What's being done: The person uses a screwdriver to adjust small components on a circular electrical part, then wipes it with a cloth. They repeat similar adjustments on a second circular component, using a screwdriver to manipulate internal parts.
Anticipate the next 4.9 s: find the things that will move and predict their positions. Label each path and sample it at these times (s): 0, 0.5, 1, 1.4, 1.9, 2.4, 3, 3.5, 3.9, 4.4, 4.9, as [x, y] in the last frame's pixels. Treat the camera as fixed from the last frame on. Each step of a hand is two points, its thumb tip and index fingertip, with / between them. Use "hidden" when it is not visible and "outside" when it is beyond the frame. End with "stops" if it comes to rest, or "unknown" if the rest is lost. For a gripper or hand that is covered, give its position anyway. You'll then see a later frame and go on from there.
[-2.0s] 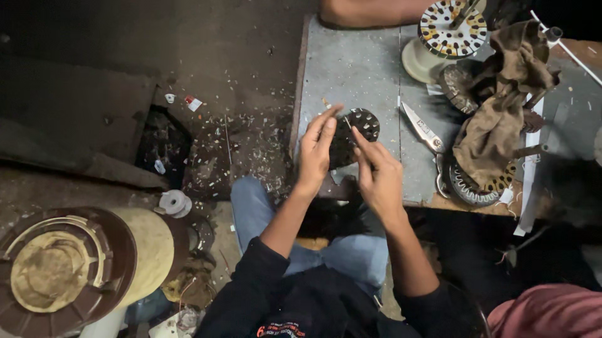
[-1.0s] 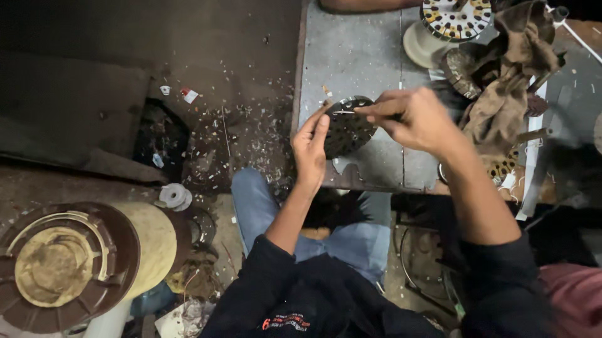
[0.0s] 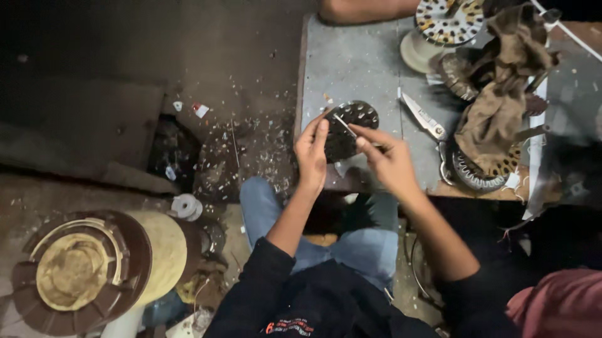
dark round slotted motor stator: [348, 130] [353, 125] [356, 124] [357, 122] [360, 117] [357, 121] [355, 119] [350, 126] [344, 131] stops
green-handled screwdriver: [358, 137] [351, 129] [349, 126] [352, 130] [352, 118] [356, 129] [347, 124] [363, 132] [354, 124] stops
left hand: [323, 123]/[328, 112] [332, 124]/[339, 112] [335, 128]/[340, 116] [336, 125]/[341, 112] [342, 120]/[345, 106] [336, 123]/[339, 109] [330, 124]/[334, 110] [330, 113]/[337, 99] [317, 123]/[325, 111] stops
right hand: [359, 142]/[352, 128] [351, 156]/[353, 125] [348, 152]/[346, 124] [350, 156]/[352, 125] [347, 150]/[357, 116] [354, 149]/[358, 120] [342, 151]/[347, 120] [366, 150]/[365, 124] [370, 147]/[352, 122] [367, 141]/[346, 117] [365, 142]/[350, 121]

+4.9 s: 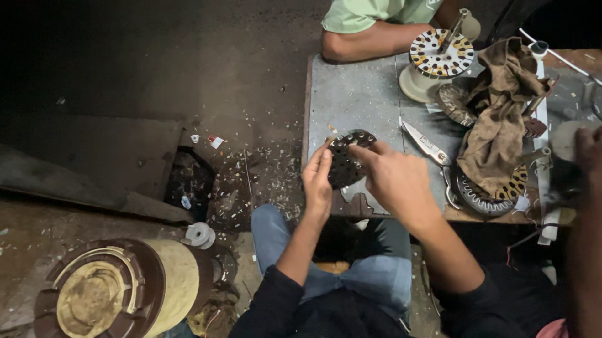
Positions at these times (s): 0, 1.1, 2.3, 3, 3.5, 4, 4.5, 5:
green-handled screwdriver: [356, 150] [349, 157] [360, 160] [354, 169] [367, 160] [376, 166] [364, 158] [350, 157]
left hand: [326, 152]/[334, 140] [339, 157]/[344, 142] [326, 157]/[332, 147] [330, 157]/[336, 145] [333, 157]/[336, 144] [331, 157]/[334, 140] [331, 151]/[338, 137] [327, 157]/[334, 141]
right hand: [370, 170]/[354, 150] [347, 187]/[354, 155] [372, 180]/[357, 156] [358, 191]/[356, 163] [354, 160]/[362, 147] [357, 162]/[363, 156] [363, 171]/[362, 150] [357, 180]/[347, 152]

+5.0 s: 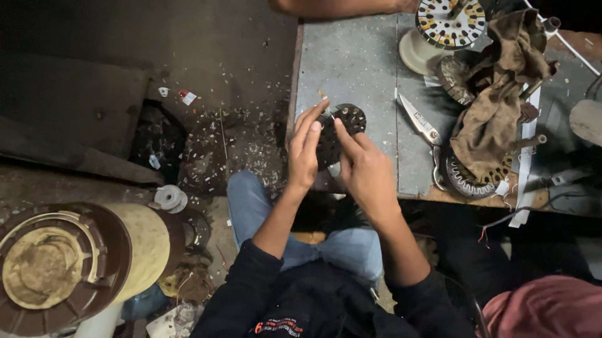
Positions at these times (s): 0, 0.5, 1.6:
green-handled screwdriver: [340, 127] [352, 139] [353, 139]
right hand: [345, 152]/[337, 121] [353, 152]/[350, 129] [352, 147]/[347, 129]

